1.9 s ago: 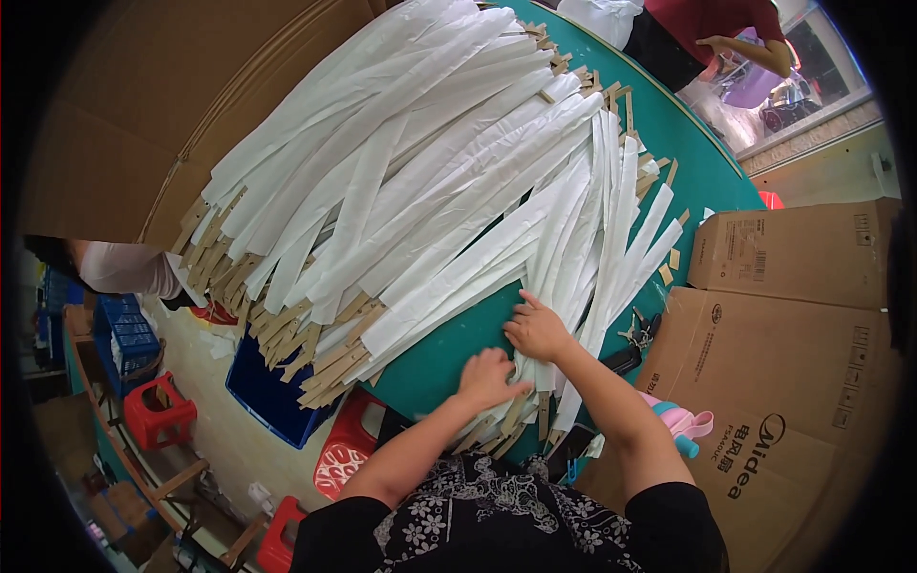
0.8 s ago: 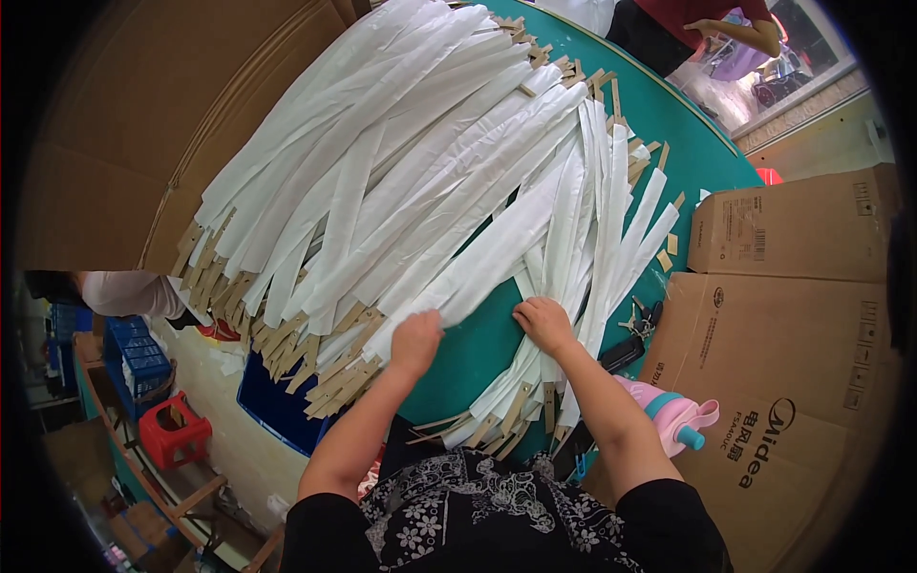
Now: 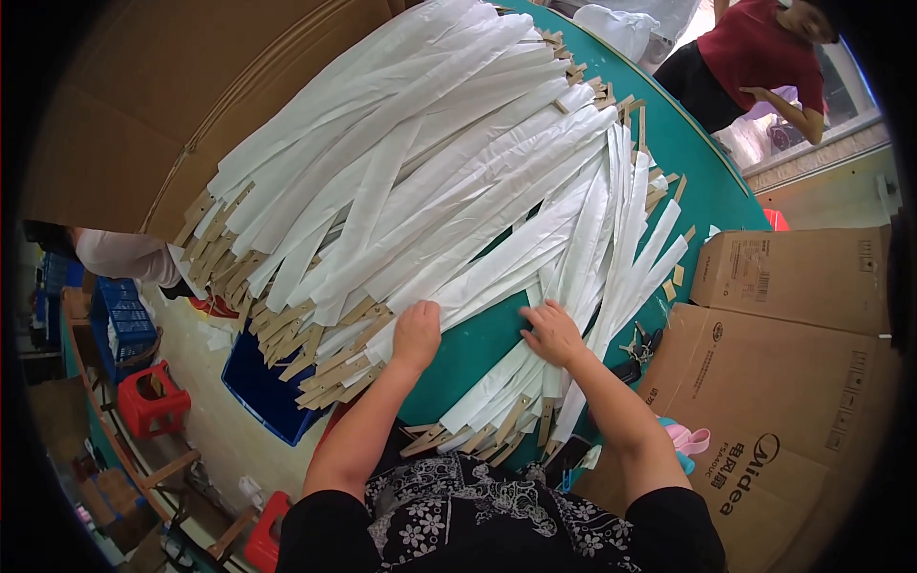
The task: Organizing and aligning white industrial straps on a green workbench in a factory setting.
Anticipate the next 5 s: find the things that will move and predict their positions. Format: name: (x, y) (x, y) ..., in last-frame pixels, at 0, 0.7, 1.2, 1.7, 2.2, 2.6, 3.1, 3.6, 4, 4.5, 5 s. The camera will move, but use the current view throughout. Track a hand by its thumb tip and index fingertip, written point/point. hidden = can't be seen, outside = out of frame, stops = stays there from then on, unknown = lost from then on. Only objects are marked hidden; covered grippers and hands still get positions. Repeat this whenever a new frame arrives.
left hand: (438, 323)/(433, 312) (452, 313)/(448, 306) (489, 351)/(474, 351) (444, 335)/(438, 307) (494, 368)/(482, 359) (442, 333)/(431, 315) (482, 368)/(469, 358) (456, 356)/(448, 353) (441, 340)/(431, 322) (452, 354)/(452, 350) (442, 348)/(430, 330)
right hand: (526, 334)/(519, 315) (523, 318)/(503, 303) (521, 327)/(512, 306) (520, 328)/(507, 319) (527, 335)/(506, 315) (531, 343)/(533, 336) (515, 332)/(509, 322) (510, 326)/(505, 309) (521, 331)/(507, 321) (521, 329)/(492, 307) (520, 336)/(508, 325)

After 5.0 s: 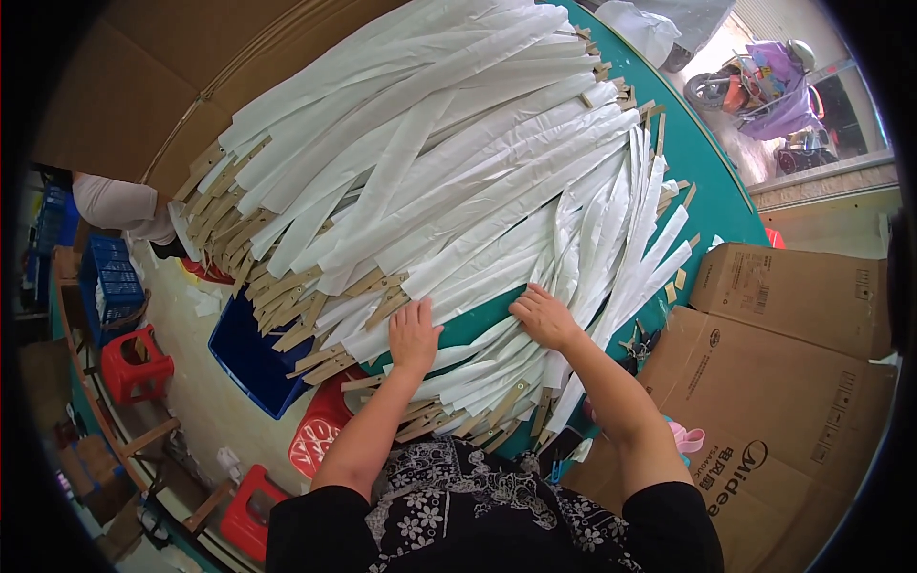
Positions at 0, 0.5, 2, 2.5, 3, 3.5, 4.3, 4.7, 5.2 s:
bundle of white straps: (582, 301) (578, 296) (584, 296) (596, 297) (601, 306) (613, 300) (619, 294) (629, 303) (605, 320)
white strap with brown ends: hidden hidden (533, 229) (547, 248) (548, 262) (603, 209) (603, 197) hidden hidden
white strap with brown ends: hidden hidden hidden hidden hidden (606, 189) (606, 189) (606, 189) (555, 220)
left hand: (443, 329)/(434, 308) (450, 318)/(444, 298) (469, 289)/(467, 275) (543, 284)/(530, 287) (548, 254)/(543, 240) (615, 219)/(608, 193) (612, 233)/(603, 191) (632, 268)/(639, 236) (468, 301)/(464, 284)
right hand: (523, 323)/(512, 311) (520, 319)/(510, 313) (520, 316)/(504, 289) (549, 339)/(546, 330) (558, 348)/(556, 339) (538, 346)/(536, 345) (536, 344)/(533, 341) (544, 346)/(538, 340) (520, 352)/(526, 344)

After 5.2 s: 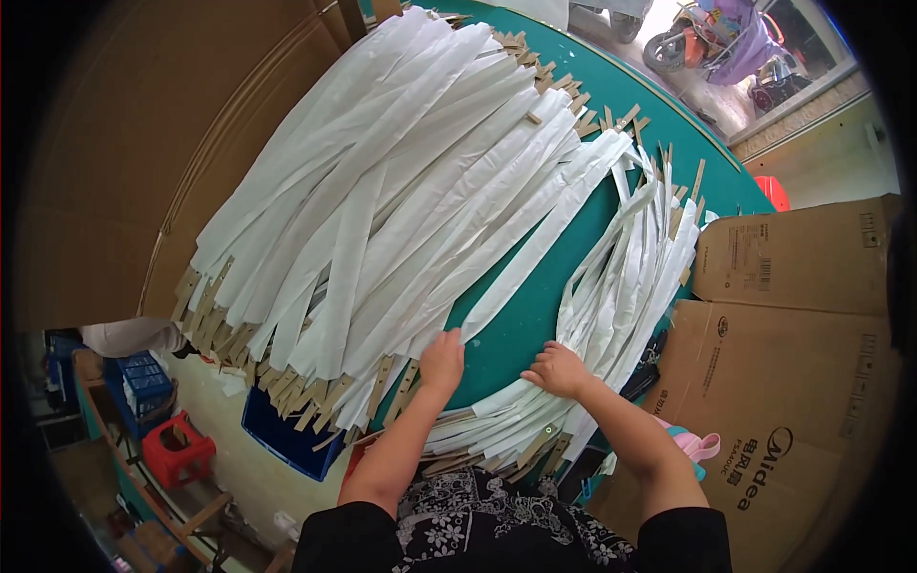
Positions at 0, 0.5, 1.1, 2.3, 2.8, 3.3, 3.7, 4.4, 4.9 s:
bundle of white straps: (605, 337) (592, 336) (592, 339) (586, 330) (587, 327) (586, 325) (584, 324) (578, 323) (576, 321)
white strap with brown ends: (513, 275) (465, 269) hidden hidden hidden hidden hidden hidden hidden
left hand: (464, 351)/(457, 335) (441, 311)/(434, 296) (423, 334)/(412, 314) (466, 374)/(458, 349) (441, 354)/(439, 334) (460, 374)/(461, 353) (449, 390)/(448, 384) (445, 350)/(426, 329) (425, 326)/(407, 308)
right hand: (526, 388)/(531, 377) (523, 383)/(520, 365) (520, 383)/(513, 352) (521, 323)/(507, 315) (518, 346)/(500, 305) (489, 309)/(472, 299) (490, 327)/(486, 322) (504, 330)/(483, 323) (509, 339)/(502, 335)

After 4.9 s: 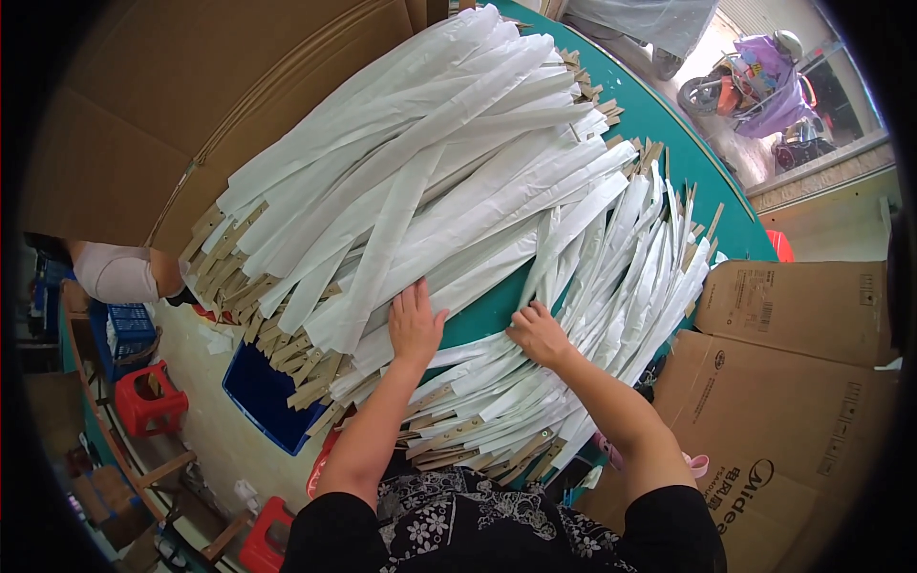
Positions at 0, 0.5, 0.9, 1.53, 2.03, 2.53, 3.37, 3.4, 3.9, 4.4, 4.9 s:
left hand: (445, 312)/(431, 291) (470, 348)/(465, 336) (471, 355)/(470, 344) (440, 333)/(437, 327) (443, 334)/(433, 312) (446, 339)/(443, 321) (466, 361)/(466, 348) (468, 364)/(469, 351) (463, 359)/(455, 348) (455, 350)/(450, 342) (420, 302)/(405, 281)
right hand: (520, 339)/(514, 335) (515, 338)/(515, 334) (512, 332)/(502, 324) (508, 335)/(508, 330) (516, 332)/(490, 322) (504, 334)/(504, 331) (511, 333)/(496, 330) (512, 333)/(497, 331) (507, 338)/(506, 334) (511, 333)/(481, 319) (532, 359)/(526, 351)

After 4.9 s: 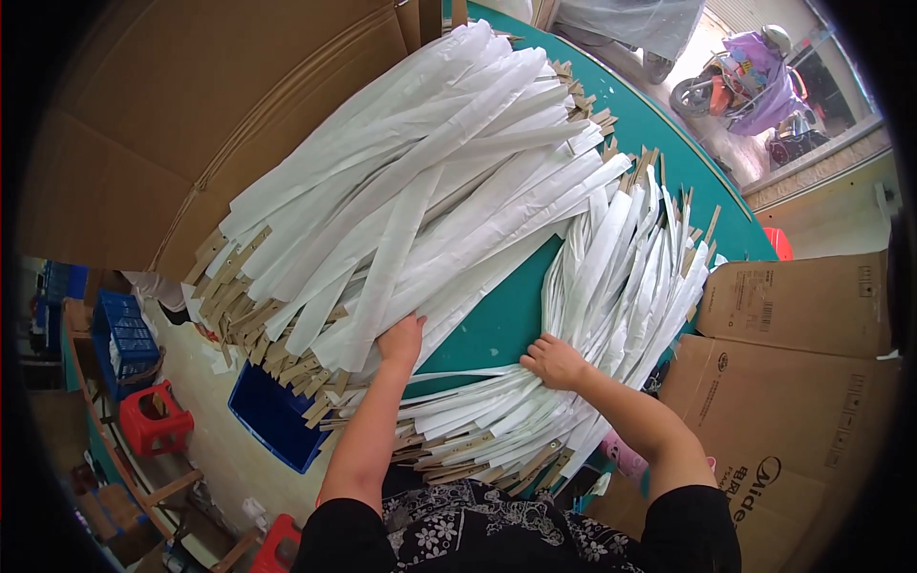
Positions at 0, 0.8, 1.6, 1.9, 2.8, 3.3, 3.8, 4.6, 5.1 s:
left hand: (425, 320)/(409, 299) (444, 341)/(442, 313) (470, 374)/(475, 364) (461, 341)/(456, 319) (471, 352)/(469, 335) (448, 318)/(448, 310) (487, 367)/(487, 363) (456, 327)/(448, 305) (454, 342)/(452, 314)
right hand: (538, 372)/(531, 364) (518, 357)/(518, 341) (519, 346)/(516, 343) (516, 359)/(515, 349) (525, 344)/(514, 331) (519, 347)/(519, 330) (527, 328)/(514, 312) (515, 316)/(500, 281) (515, 319)/(498, 283)

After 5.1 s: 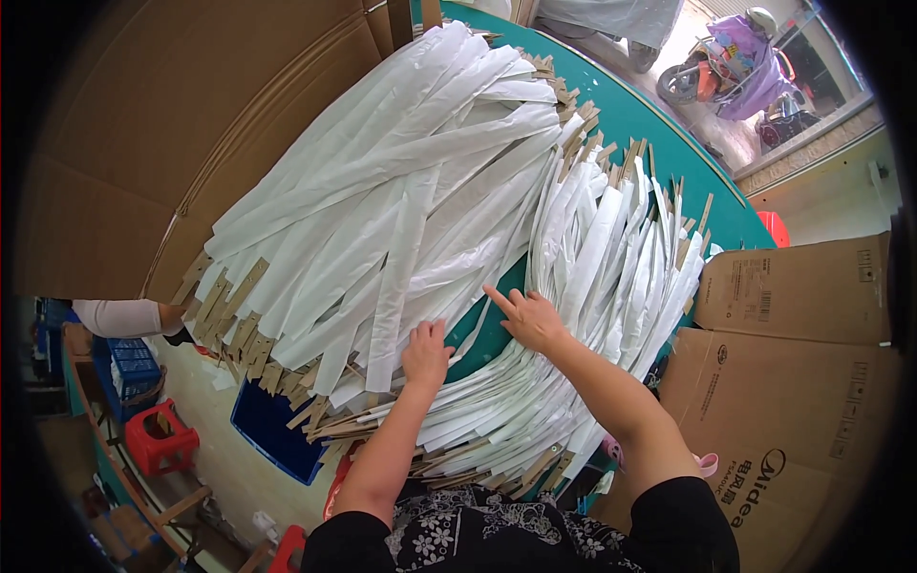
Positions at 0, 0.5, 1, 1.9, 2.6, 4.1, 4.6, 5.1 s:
white strap with brown ends: (401, 258) (400, 264) (506, 261) (518, 258) (534, 270) (542, 270) hidden hidden
left hand: (447, 349)/(443, 322) (404, 315)/(384, 285) (474, 373)/(482, 353) (487, 355)/(468, 340) (440, 319)/(420, 288) (457, 335)/(454, 329) (485, 370)/(483, 353) (454, 342)/(436, 321)
right hand: (507, 323)/(487, 288) (515, 332)/(510, 323) (513, 323)/(502, 311) (518, 340)/(521, 333) (515, 327)/(526, 327) (515, 330)/(526, 332) (495, 307)/(510, 301) (538, 310)/(545, 299)

